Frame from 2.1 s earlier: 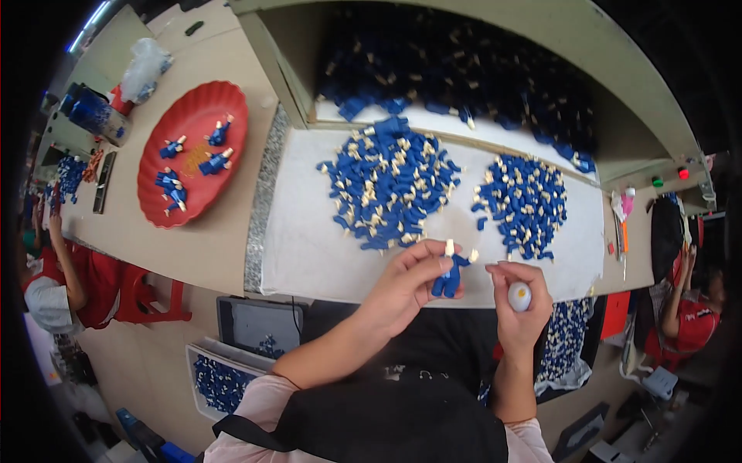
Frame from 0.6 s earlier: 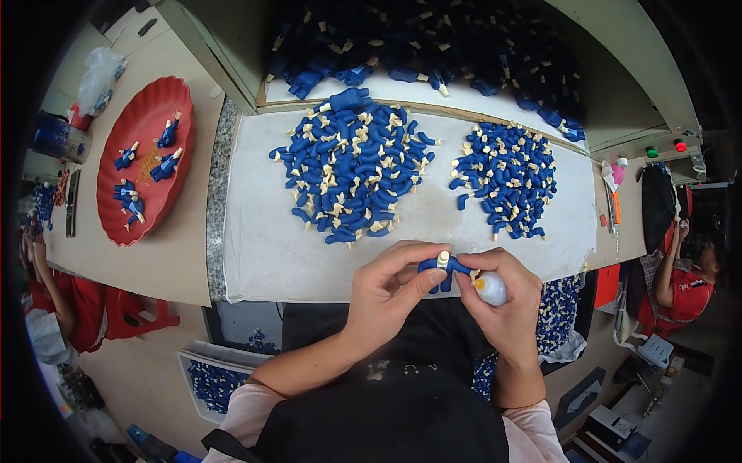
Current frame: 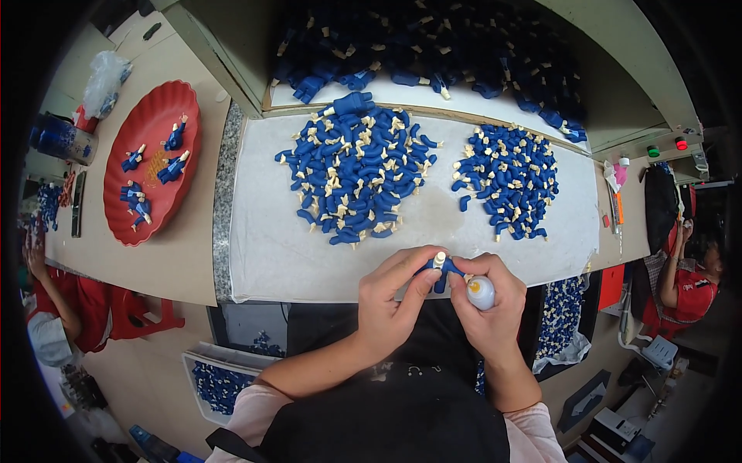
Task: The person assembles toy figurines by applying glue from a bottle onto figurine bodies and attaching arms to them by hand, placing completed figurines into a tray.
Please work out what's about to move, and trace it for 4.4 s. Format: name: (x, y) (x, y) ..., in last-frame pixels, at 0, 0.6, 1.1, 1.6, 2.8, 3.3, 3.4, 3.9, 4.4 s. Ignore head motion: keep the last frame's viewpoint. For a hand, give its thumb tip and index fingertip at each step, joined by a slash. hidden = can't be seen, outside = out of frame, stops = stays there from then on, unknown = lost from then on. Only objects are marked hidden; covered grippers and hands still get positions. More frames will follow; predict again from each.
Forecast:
blue toy figurine: (441, 270) (436, 264) (432, 259) (435, 257) (405, 264) (429, 262) (425, 264) (115, 195) (159, 157)
glue bottle with yellow nozzle: (481, 292) (483, 283) (472, 284) (476, 282) (466, 274) (480, 276) (477, 276) (482, 276) (495, 291)
left hand: (433, 273)/(437, 250) (441, 274)/(441, 243) (427, 267)/(427, 243) (431, 266)/(432, 243) (370, 263)/(406, 237) (389, 262)/(424, 232) (384, 261)/(420, 229) (124, 192)/(124, 172) (158, 158)/(157, 145)
right hand: (451, 282)/(459, 266) (451, 269)/(460, 260) (443, 270)/(451, 263) (446, 269)/(454, 263) (435, 271)/(434, 262) (453, 269)/(455, 261) (449, 275)/(454, 263) (450, 273)/(457, 267) (465, 284)/(471, 280)

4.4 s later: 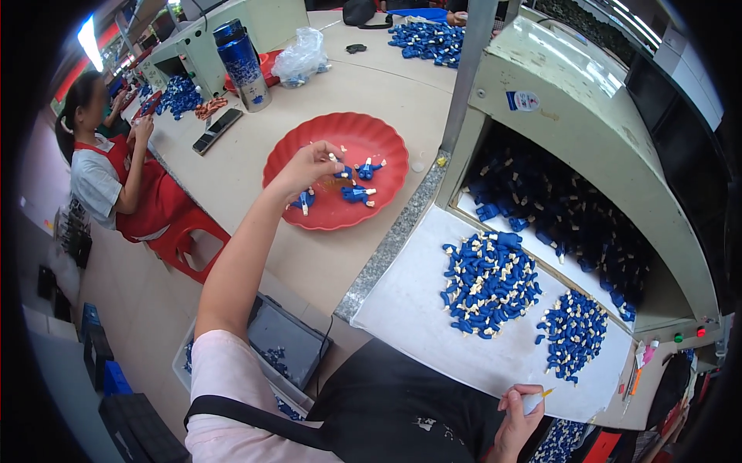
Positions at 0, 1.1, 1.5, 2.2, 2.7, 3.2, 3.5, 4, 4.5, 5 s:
glue bottle with yellow nozzle: (531, 402) (521, 399) (528, 405) (548, 408) (539, 409) (549, 404) (562, 420) (545, 423) stops
blue figurine body with cream neck: hidden hidden hidden (585, 248) (525, 373) (519, 377) (519, 382) stops
left hand: (336, 169)/(340, 158) (522, 193)/(532, 171) (571, 192)/(577, 172) (596, 263)/(592, 247) (523, 374)/(530, 360) (511, 368)/(528, 358) (514, 372)/(528, 364) stops
right hand: (514, 390)/(518, 389) (505, 390)/(510, 387) (509, 396)/(514, 392) (532, 396)/(539, 390) (519, 389)/(532, 383) (533, 411)/(558, 389) (551, 425)/(572, 415) (518, 431)/(555, 424) (514, 429)/(551, 424) (511, 429)/(550, 423)

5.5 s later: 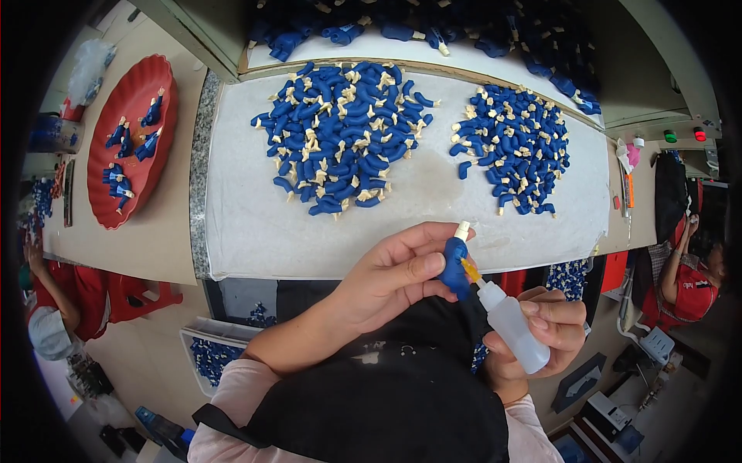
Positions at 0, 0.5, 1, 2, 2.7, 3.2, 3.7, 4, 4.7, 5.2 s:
glue bottle with yellow nozzle: (512, 326) (511, 326) (509, 329) (511, 328) (510, 327) (504, 325) (552, 248) (524, 219) (546, 263) (522, 315)
blue figurine body with cream neck: (456, 264) (456, 264) (453, 260) (450, 254) (453, 260) (450, 253) (434, 256) (394, 265) (448, 256) (467, 267)
small blue figurine arm: hidden hidden hidden hidden hidden hidden hidden hidden (511, 236) (482, 273)
left hand: (435, 255)/(461, 230) (436, 253)/(462, 229) (435, 251)/(461, 228) (435, 256)/(453, 223) (435, 253)/(455, 227) (440, 254)/(454, 225) (417, 252)/(441, 222) (376, 263)/(402, 232) (433, 252)/(452, 228) (454, 269)/(469, 242)
right hand: (468, 347)/(529, 324) (468, 344)/(529, 323) (464, 348)/(526, 325) (470, 337)/(529, 326) (468, 336)/(528, 325) (468, 334)/(526, 321) (527, 256)/(557, 233) (493, 206)/(511, 203) (507, 252)/(517, 231) (480, 280)/(490, 270)

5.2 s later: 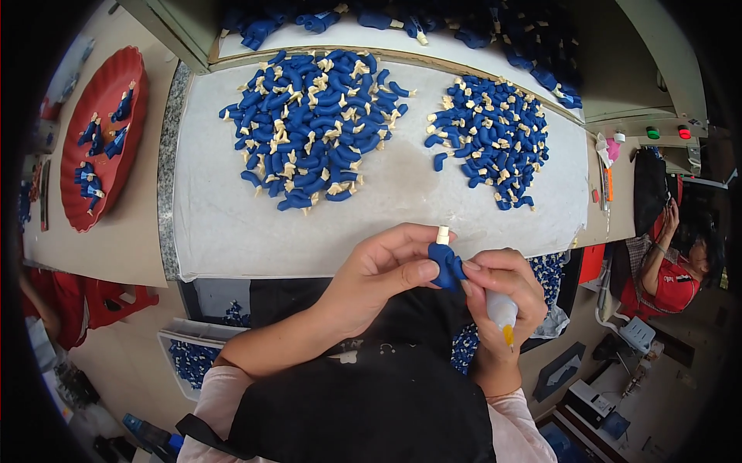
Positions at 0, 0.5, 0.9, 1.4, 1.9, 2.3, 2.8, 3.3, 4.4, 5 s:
glue bottle with yellow nozzle: (502, 310) (492, 314) (476, 332) (460, 348) (460, 339) (458, 342) (456, 347) (456, 334) (452, 305) (489, 287)
blue figurine body with cream neck: (443, 262) (440, 266) (439, 268) (426, 268) (426, 280) (422, 284) (419, 289) (425, 277) (418, 257) (401, 261)
small blue figurine arm: (459, 269) (451, 271) (445, 275) (426, 279) (418, 285) (415, 290) (412, 296) (411, 290) (415, 271) hidden
left hand: (430, 265)/(445, 236) (431, 273)/(443, 241) (431, 277)/(445, 248) (416, 264)/(439, 246) (407, 264)/(437, 252) (405, 271)/(433, 257) (399, 281)/(426, 262) (399, 272)/(433, 249) (399, 257)/(422, 222) (388, 247)/(414, 221)
right hand: (457, 275)/(468, 265) (457, 276)/(463, 265) (454, 290)/(458, 276) (433, 307)/(446, 293) (426, 301)/(446, 288) (423, 305)/(443, 293) (420, 306)/(440, 298) (420, 293)/(440, 289) (417, 280)/(437, 272) (467, 302)/(498, 269)

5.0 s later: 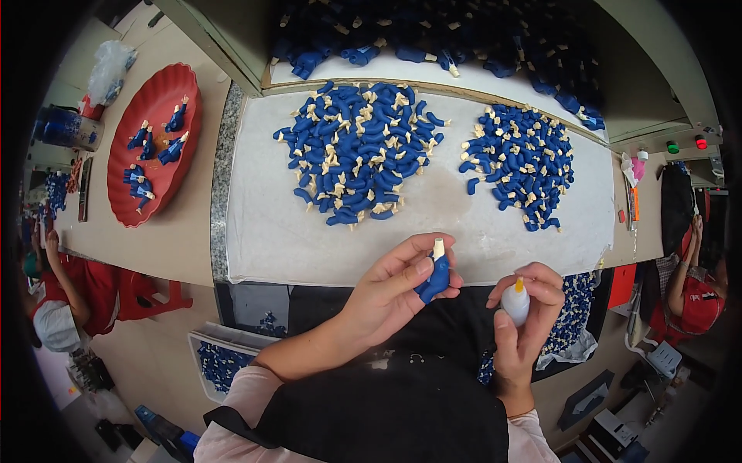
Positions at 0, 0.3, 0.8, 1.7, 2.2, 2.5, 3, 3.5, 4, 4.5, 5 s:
glue bottle with yellow nozzle: (515, 302) (540, 329) (505, 341) (501, 339) (504, 334) (497, 336) (493, 337) (496, 336) (497, 332) (519, 273) (437, 215)
blue figurine body with cream neck: (436, 275) (442, 284) (441, 287) (442, 287) (442, 285) (441, 284) (439, 278) (440, 279) (442, 281) (419, 286) (353, 274)
left hand: (425, 262)/(449, 239) (430, 266)/(456, 247) (433, 268)/(459, 256) (434, 268)/(457, 252) (436, 268)/(458, 252) (435, 273)/(450, 251) (435, 273)/(446, 251) unknown
right hand: (494, 316)/(524, 285) (513, 339)/(554, 310) (466, 359)/(519, 336) (462, 356)/(513, 335) (465, 350)/(516, 328) (464, 348)/(510, 331) (459, 350)/(501, 331) (461, 349)/(506, 329) (464, 344)/(509, 325) (488, 277)/(524, 256) (421, 210)/(418, 195)

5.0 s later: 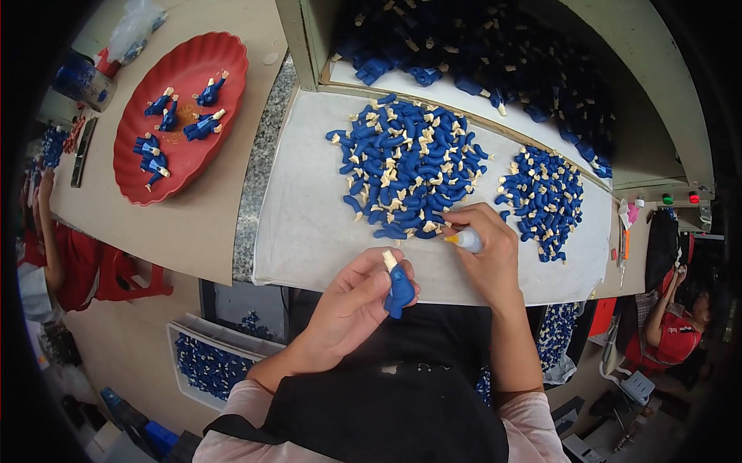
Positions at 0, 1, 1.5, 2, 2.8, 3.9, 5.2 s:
glue bottle with yellow nozzle: (468, 240) (524, 317) (516, 324) (504, 335) (496, 336) (502, 291) (500, 315)
blue figurine body with cream neck: (398, 288) (473, 291) (469, 292) (467, 291) (469, 300) (459, 280) (461, 282)
small blue figurine arm: hidden (462, 279) (456, 283) (452, 288) hidden (444, 278) (448, 277)
curved blue figurine arm: hidden (494, 290) (490, 292) (482, 293) (476, 298) (476, 277) (480, 287)
left hand: (380, 275)/(402, 256) (469, 289)/(472, 265) (469, 298)/(475, 271) (466, 299)/(470, 279) (461, 304)/(464, 289) unknown
right hand: (453, 233)/(454, 219) (492, 297)/(505, 286) (492, 300)/(500, 291) (485, 305)/(496, 292) (481, 313)/(488, 298) (484, 295)/(486, 277) (469, 300)/(492, 274)

